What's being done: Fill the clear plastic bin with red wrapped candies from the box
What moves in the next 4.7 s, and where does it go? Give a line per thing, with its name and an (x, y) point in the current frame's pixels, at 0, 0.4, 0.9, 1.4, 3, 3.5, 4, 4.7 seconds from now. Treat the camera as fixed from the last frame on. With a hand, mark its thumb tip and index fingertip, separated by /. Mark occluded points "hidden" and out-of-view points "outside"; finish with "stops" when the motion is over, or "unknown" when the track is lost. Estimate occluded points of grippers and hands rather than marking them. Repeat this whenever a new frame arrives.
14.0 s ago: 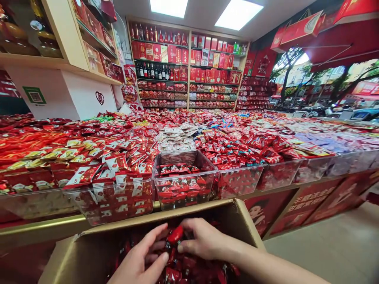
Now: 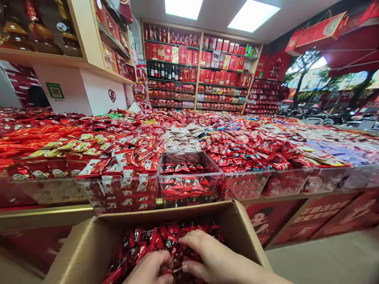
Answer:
red wrapped candy: hidden (185, 245) (178, 243) (180, 236) hidden hidden hidden hidden
right hand: (186, 268)/(179, 250) (186, 232)/(191, 250) (186, 246)/(184, 243) (186, 236)/(184, 232) (172, 165)/(171, 165) (176, 165)/(172, 168) (179, 189)/(169, 190) (178, 227)/(186, 233)

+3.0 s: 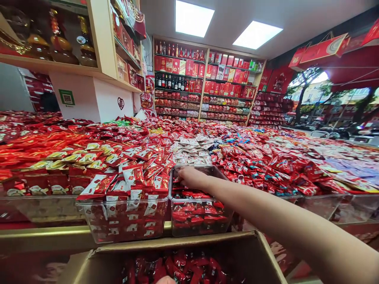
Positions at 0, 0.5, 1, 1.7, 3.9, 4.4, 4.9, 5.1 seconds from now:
right hand: (182, 182)/(181, 182) (187, 181)/(182, 184) (201, 223)/(189, 224) (197, 272)/(205, 279) (191, 184)/(190, 182) (189, 171)/(191, 171) outside outside

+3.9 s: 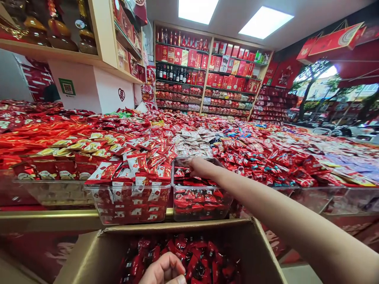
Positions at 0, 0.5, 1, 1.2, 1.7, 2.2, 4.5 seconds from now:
red wrapped candy: hidden hidden hidden (194, 272) (192, 261) (188, 265) hidden
right hand: (193, 174)/(192, 172) (191, 161)/(192, 161) outside/(193, 281) outside/(194, 273) (198, 271)/(197, 260) (207, 280)/(197, 278) (211, 181)/(206, 181)

